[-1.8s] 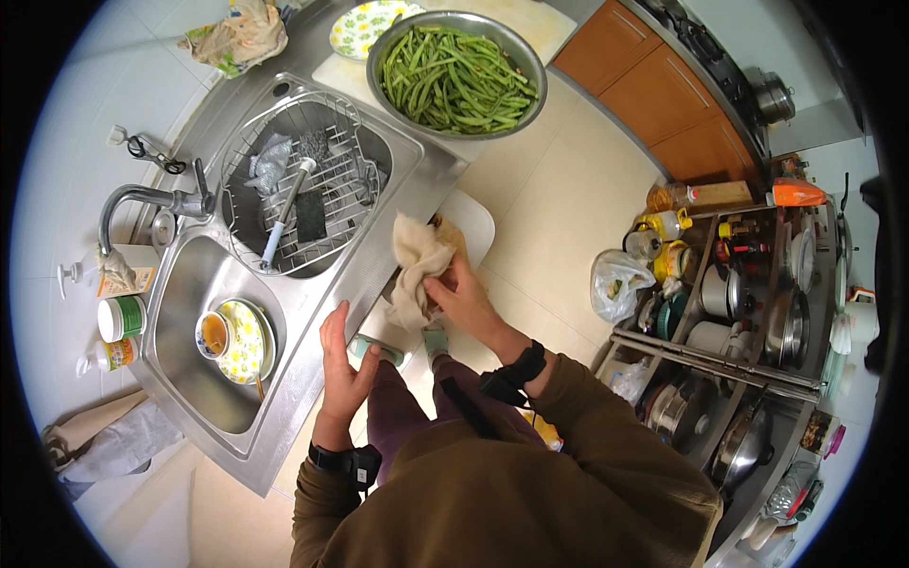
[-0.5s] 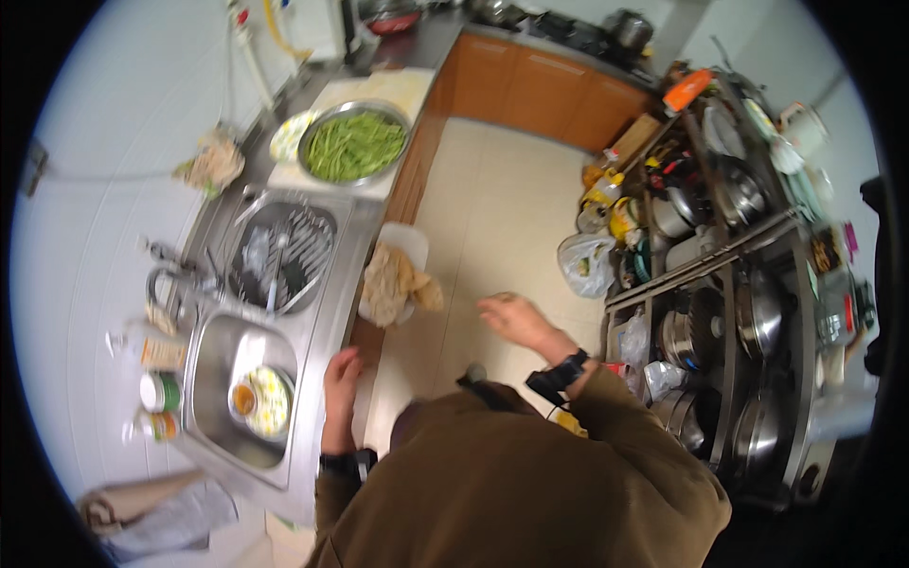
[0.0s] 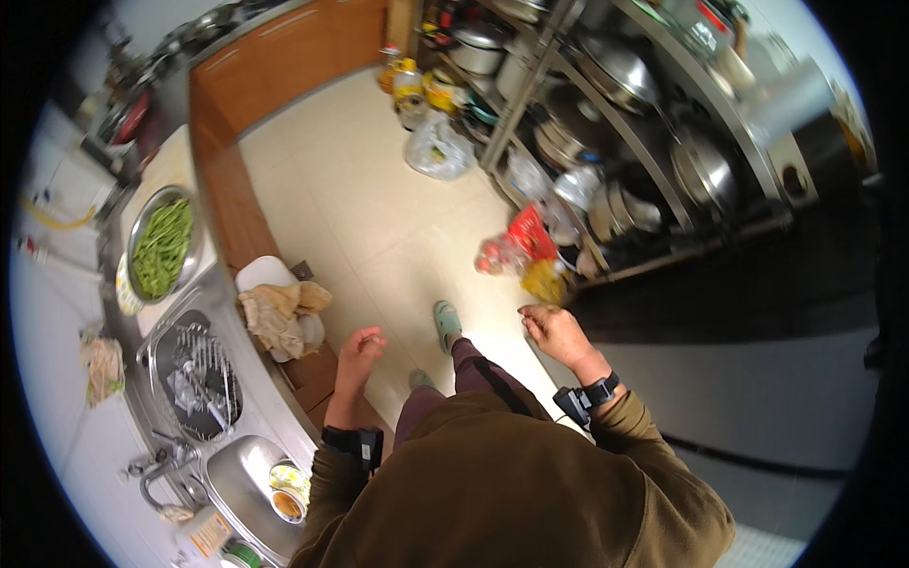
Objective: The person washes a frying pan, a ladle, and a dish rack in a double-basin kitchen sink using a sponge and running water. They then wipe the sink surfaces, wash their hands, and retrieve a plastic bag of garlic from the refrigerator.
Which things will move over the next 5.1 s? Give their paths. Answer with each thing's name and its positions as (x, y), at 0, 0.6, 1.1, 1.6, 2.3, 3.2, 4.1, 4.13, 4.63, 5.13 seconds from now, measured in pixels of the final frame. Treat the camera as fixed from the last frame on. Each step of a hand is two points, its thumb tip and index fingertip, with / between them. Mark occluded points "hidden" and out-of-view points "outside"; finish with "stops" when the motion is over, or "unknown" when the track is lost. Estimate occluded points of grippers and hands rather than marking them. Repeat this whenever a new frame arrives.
dark gray refrigerator door: (753, 504) (753, 504) (753, 504) (757, 490) (748, 538) outside outside stops
left hand: (375, 339)/(378, 331) (595, 402)/(595, 399) (746, 436)/(734, 451) (754, 426)/(748, 449) (708, 464)/(707, 468) (696, 473)/(696, 475) (696, 473)/(695, 476) (697, 471)/(696, 475) (697, 464)/(698, 468) (682, 468)/(682, 470)
right hand: (526, 323)/(524, 315) (655, 458)/(657, 452) (722, 466)/(729, 459) (716, 458)/(723, 454) (667, 546)/(670, 548) outside outside outside outside (717, 540)/(725, 553)

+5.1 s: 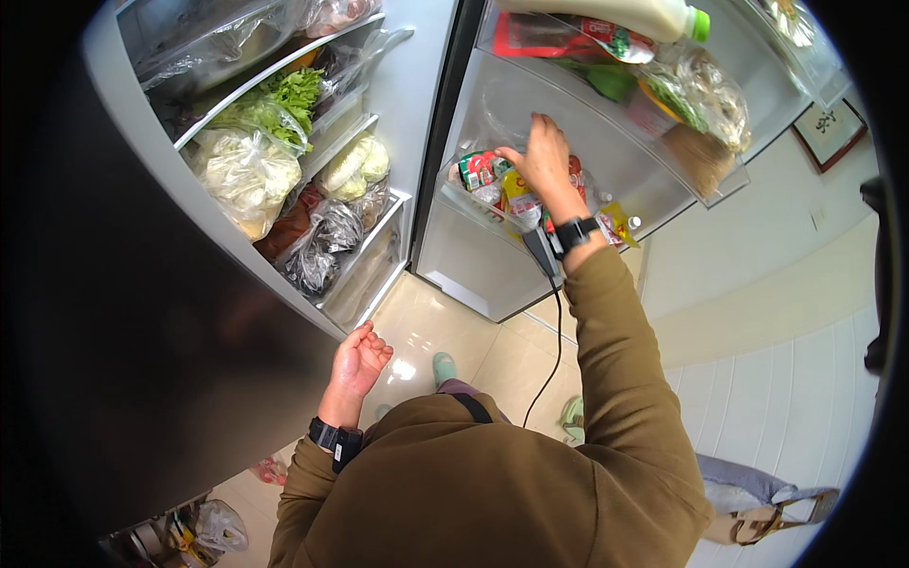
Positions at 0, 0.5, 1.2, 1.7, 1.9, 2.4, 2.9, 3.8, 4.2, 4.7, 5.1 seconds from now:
dark gray refrigerator door: (596, 149) (596, 149) (596, 149) (596, 149) (596, 149) (593, 141) (592, 137) (525, 108) (430, 81) (382, 36) (382, 36)
clear plastic bag of garlic: (500, 131) (492, 126) (470, 156) (449, 195) (469, 200) (514, 212) (527, 239) (341, 399) (280, 416) (299, 450) (320, 477)
left hand: (365, 326)/(369, 325) (423, 259)/(426, 251) (457, 200)/(434, 163) (394, 215)/(412, 202) (393, 226)/(431, 213) (464, 270)/(479, 247) (446, 307)/(465, 271) (306, 461)/(316, 435) (294, 483)/(300, 459) (293, 507)/(287, 480) (295, 511)/(288, 479)
right hand: (502, 150)/(533, 119) (503, 110)/(505, 107) (504, 130)/(483, 133) (492, 156)/(468, 164) (565, 197)/(552, 172) (683, 189)/(662, 179) (678, 211)/(656, 197) (500, 283)/(524, 286) (363, 266)/(389, 272) (281, 246)/(312, 245) (311, 453)/(282, 441)

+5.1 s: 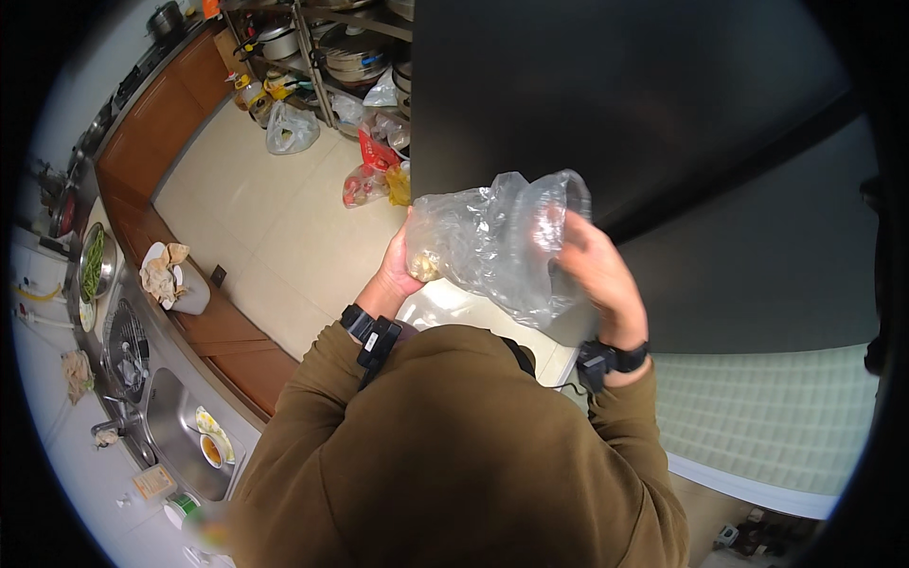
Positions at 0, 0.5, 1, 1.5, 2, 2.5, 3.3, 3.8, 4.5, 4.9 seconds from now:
clear plastic bag of garlic: (494, 244) (329, 239) (268, 254) (224, 286) (174, 366) (182, 377) (207, 386) (210, 379) (196, 374) (194, 374)
handful of garlic cloves: hidden hidden hidden hidden hidden hidden hidden (202, 380) (187, 376) (176, 376)
left hand: (409, 208)/(447, 208) (322, 246)/(326, 230) (240, 266)/(242, 266) (226, 304)/(229, 303) (181, 392)/(182, 390) (190, 402)/(192, 393) (220, 391)/(228, 395) (213, 404)/(210, 396) (196, 400)/(193, 394) (198, 397)/(198, 397)
right hand: (559, 245)/(543, 216) (328, 201)/(328, 211) (284, 237)/(287, 226) (201, 271)/(203, 277) (153, 349)/(153, 352) (140, 380)/(134, 385) (205, 373)/(200, 388) (203, 375)/(204, 385) (187, 386)/(196, 391) (171, 386)/(183, 390)

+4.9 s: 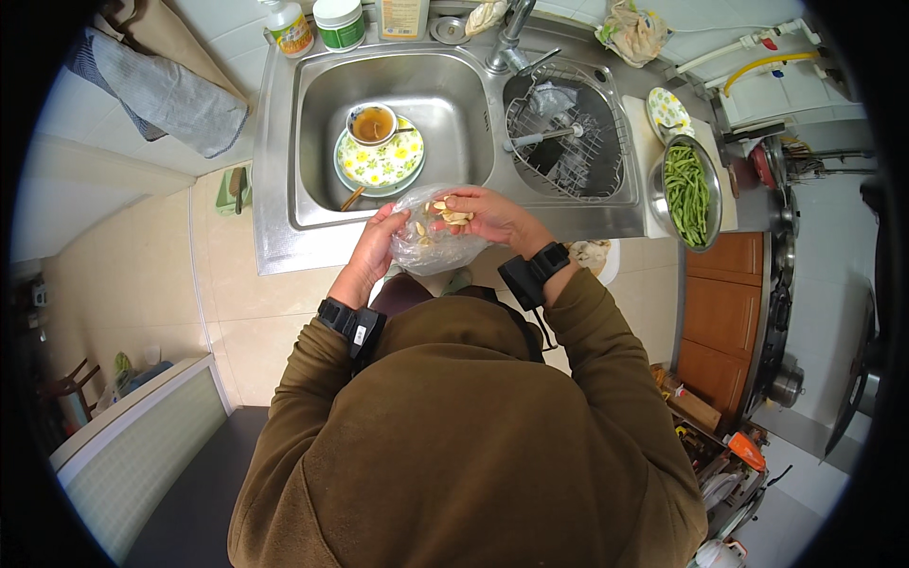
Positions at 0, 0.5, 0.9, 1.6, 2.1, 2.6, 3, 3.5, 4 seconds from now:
clear plastic bag of garlic: (433, 234) (438, 230) (441, 231) (434, 239) (422, 232) (413, 235) (416, 231) (422, 227) (428, 221)
handful of garlic cloves: (452, 214) (461, 208) (466, 215) (466, 227) (454, 219) (434, 222) (448, 222) (466, 227) (478, 244)
left hand: (406, 213)/(411, 205) (411, 210)/(414, 209) (416, 210)/(419, 210) (411, 235)/(408, 219) (395, 235)/(391, 220) (399, 235)/(405, 208) (397, 225)/(401, 205) (404, 220)/(401, 202) (401, 258)/(402, 186)
right hand: (448, 199)/(433, 200) (462, 184)/(446, 195) (456, 191)/(446, 200) (454, 205)/(443, 211) (441, 219)/(443, 222) (427, 229)/(427, 219) (435, 221)/(429, 215) (450, 212)/(444, 208) (461, 229)/(455, 228)

